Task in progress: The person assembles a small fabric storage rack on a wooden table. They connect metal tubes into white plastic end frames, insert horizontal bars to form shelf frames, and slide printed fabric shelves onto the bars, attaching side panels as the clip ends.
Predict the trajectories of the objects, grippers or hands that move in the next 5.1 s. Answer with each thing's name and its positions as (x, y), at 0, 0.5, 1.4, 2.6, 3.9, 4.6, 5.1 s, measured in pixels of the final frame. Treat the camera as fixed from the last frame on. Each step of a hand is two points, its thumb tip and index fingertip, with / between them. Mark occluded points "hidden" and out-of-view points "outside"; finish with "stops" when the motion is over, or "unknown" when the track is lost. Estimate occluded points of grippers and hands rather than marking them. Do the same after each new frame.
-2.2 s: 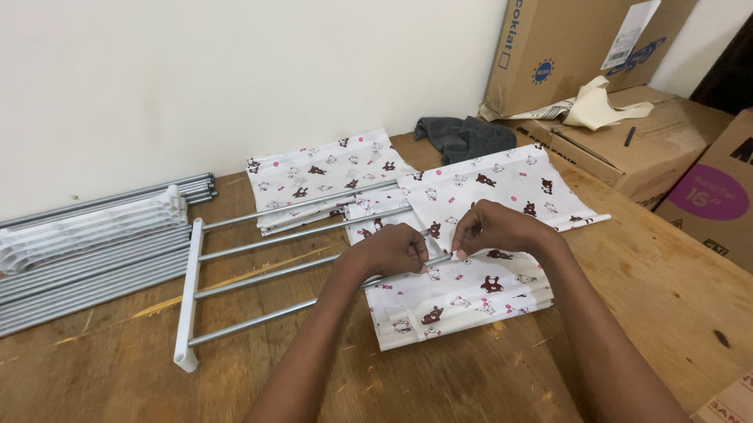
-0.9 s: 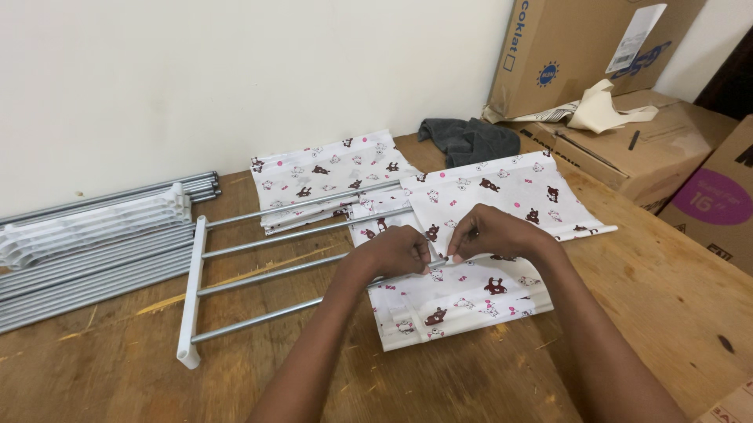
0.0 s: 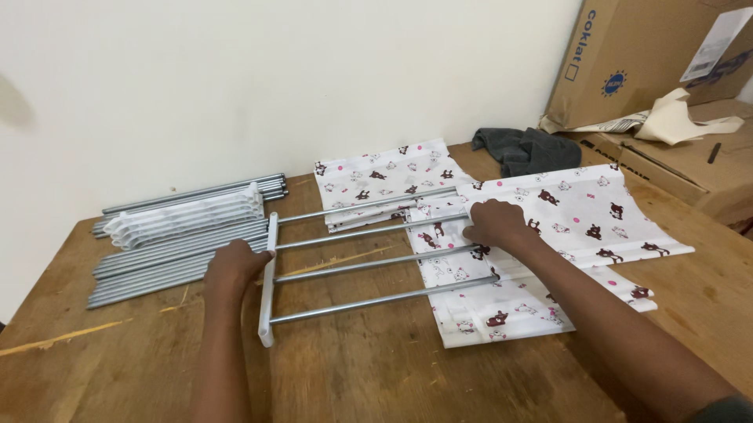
white end frame with four metal bars: (359, 256) (355, 249) (349, 237) (307, 246) (290, 273) stops
bear-print fabric shelf: (576, 217) (557, 216) (552, 215) (425, 236) (399, 244) stops
left hand: (272, 255)/(254, 268) (279, 251)/(272, 263) (271, 243)/(271, 246) (310, 234)/(314, 238) (261, 240)/(257, 247) (189, 234)/(202, 233) (186, 224)/(191, 231)
right hand: (473, 232)/(482, 225) (454, 230)/(465, 224) (446, 200)/(455, 196) (343, 202)/(356, 199) (305, 232)/(311, 204) (239, 214)/(244, 205) (252, 194)/(247, 187)

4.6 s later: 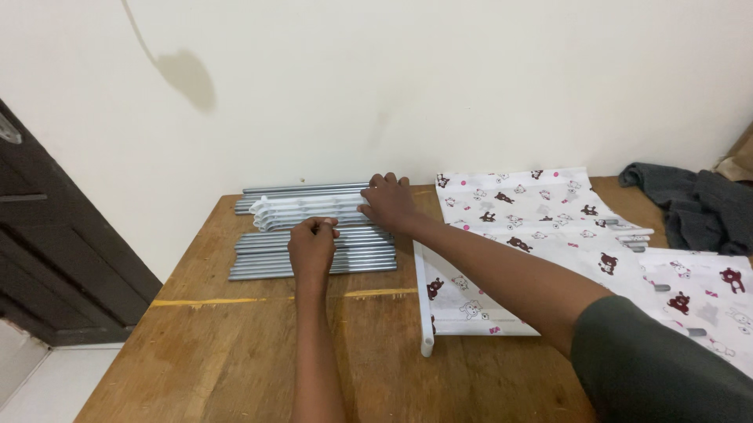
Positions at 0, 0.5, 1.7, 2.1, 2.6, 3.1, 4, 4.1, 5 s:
white end frame with four metal bars: (422, 291) (422, 291) (422, 291) (422, 291) (410, 275) (396, 283) (401, 278) (400, 277) (409, 283)
bear-print fabric shelf: (535, 276) (535, 276) (487, 281) (488, 283) (494, 269) (482, 273) (478, 280) stops
white plastic end frame: (315, 202) (323, 187) (701, 257) (690, 257) (668, 256) (670, 264) (672, 263) (676, 263) (663, 262)
left hand: (327, 222)/(336, 222) (327, 212)/(326, 219) (597, 227)/(588, 219) (540, 221)/(535, 218) (544, 191)/(543, 192) (537, 197)/(528, 200) (560, 203)/(553, 202) (559, 204)/(554, 203) (634, 283)/(627, 274)
right hand: (362, 208)/(368, 199) (384, 191)/(381, 184) (669, 224)/(664, 225) (652, 237)/(646, 230) (648, 230)/(631, 215) (646, 233)/(626, 219) (638, 233)/(623, 205) (638, 232)/(624, 205) (636, 241)/(621, 228)

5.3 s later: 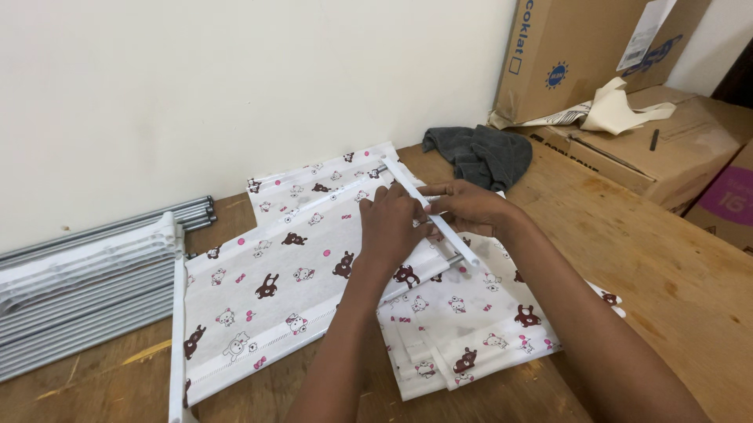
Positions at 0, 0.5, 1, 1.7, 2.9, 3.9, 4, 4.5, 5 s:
white end frame with four metal bars: (179, 335) (178, 339) (179, 342) (188, 331) (189, 247) (195, 269) (195, 268) (194, 249) (202, 250)
bear-print fabric shelf: (306, 280) (305, 283) (307, 280) (313, 272) (327, 219) (332, 227) (332, 227) (321, 217) (327, 221)
white plastic end frame: (431, 210) (428, 214) (428, 217) (431, 220) (458, 196) (463, 190) (464, 191) (437, 194) (436, 197)
left hand: (434, 235)/(422, 226) (440, 277)/(438, 263) (443, 261)/(438, 249) (187, 288)/(178, 313) (183, 229)/(184, 214) (196, 241)/(209, 234) (193, 238)/(202, 225) (199, 230)/(180, 224) (213, 239)/(194, 212)
right hand: (430, 210)/(415, 195) (429, 212)/(416, 197) (426, 211)/(414, 198) (427, 214)/(420, 196) (447, 173)/(447, 162) (455, 160)/(439, 158) (454, 161)/(442, 159) (432, 194)/(434, 181) (442, 201)/(437, 186)

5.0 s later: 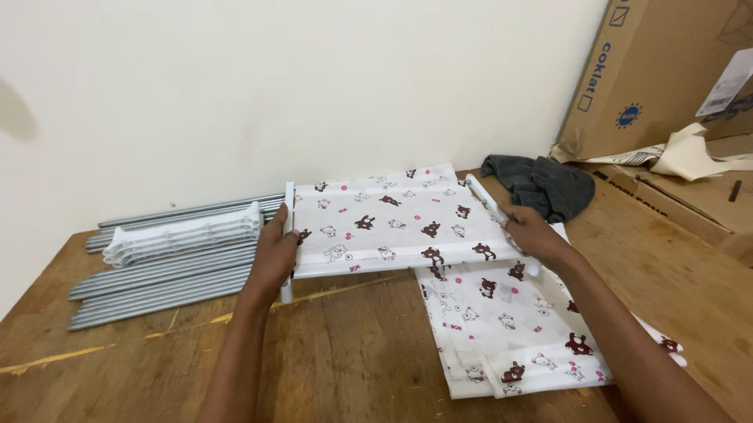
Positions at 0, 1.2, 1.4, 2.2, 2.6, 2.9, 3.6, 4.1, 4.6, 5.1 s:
white end frame with four metal bars: (288, 239) (301, 267) (301, 267) (301, 267) (301, 267) (301, 267) (310, 265) stops
silver metal tube: hidden hidden hidden (163, 261) (204, 238) (216, 170) (327, 120) (310, 125) (294, 124) (291, 122)
left hand: (298, 230)/(284, 205) (288, 234)/(285, 218) (240, 232)/(242, 219) (204, 236)/(210, 229) (228, 244)/(236, 252) (287, 216)/(289, 222) (315, 248)/(307, 237) (313, 251)/(312, 240) stops
right hand: (504, 226)/(499, 211) (420, 243)/(413, 208) (326, 246)/(317, 233) (268, 239)/(269, 238) (293, 221)/(289, 222) (319, 245)/(317, 237) (317, 185)/(320, 182) (307, 189)/(311, 184) (302, 191)/(308, 184) (301, 192)/(306, 186)

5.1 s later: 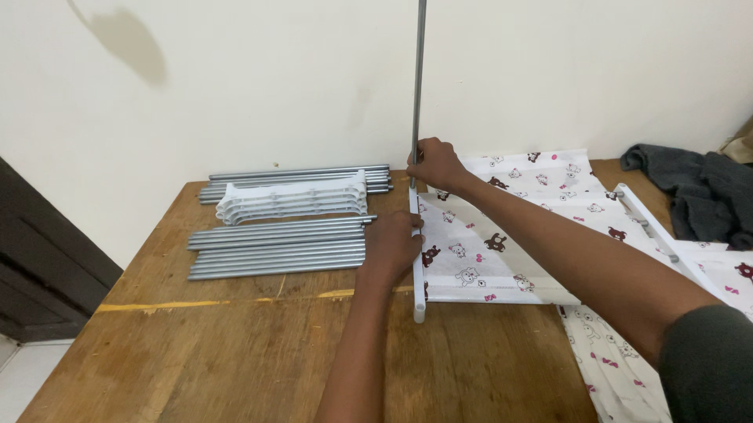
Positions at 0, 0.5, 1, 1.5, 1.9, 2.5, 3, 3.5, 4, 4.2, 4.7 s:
silver metal tube: hidden hidden hidden hidden hidden (267, 229) (270, 229) (311, 206) (421, 150) (523, 153) outside
left hand: (420, 238)/(420, 224) (426, 244)/(417, 222) (427, 244)/(419, 222) (428, 243)/(420, 223) (409, 221)/(410, 206) (329, 202)/(330, 199) (332, 208)/(332, 204) (341, 210)/(334, 214) (460, 186)/(458, 195) (540, 203)/(524, 210) (602, 228)/(598, 206)
right hand: (409, 168)/(414, 162) (410, 165)/(414, 164) (409, 163)/(413, 164) (409, 168)/(414, 167) (416, 164)/(424, 170) (357, 222)/(354, 222) (360, 217)/(363, 218) (396, 191)/(401, 192) (494, 238)/(486, 228) (529, 243)/(531, 235) (667, 178)/(676, 163)

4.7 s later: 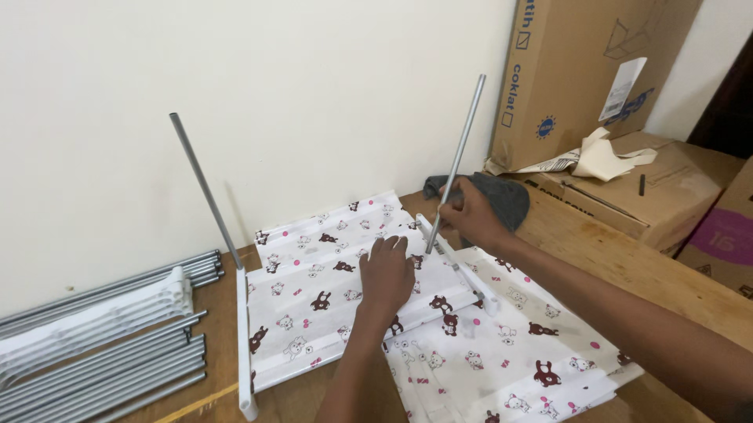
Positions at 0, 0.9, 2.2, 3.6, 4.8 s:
silver metal tube: (455, 163) (430, 139) (422, 144) (427, 143) (415, 155)
left hand: (411, 260)/(404, 242) (394, 271)/(400, 262) (394, 271)/(403, 260) (392, 276)/(401, 263) (203, 335)/(203, 335)
right hand: (438, 208)/(441, 195) (422, 185)/(424, 172) (415, 192)/(422, 188) (417, 206)/(419, 201) (254, 314)/(256, 311)

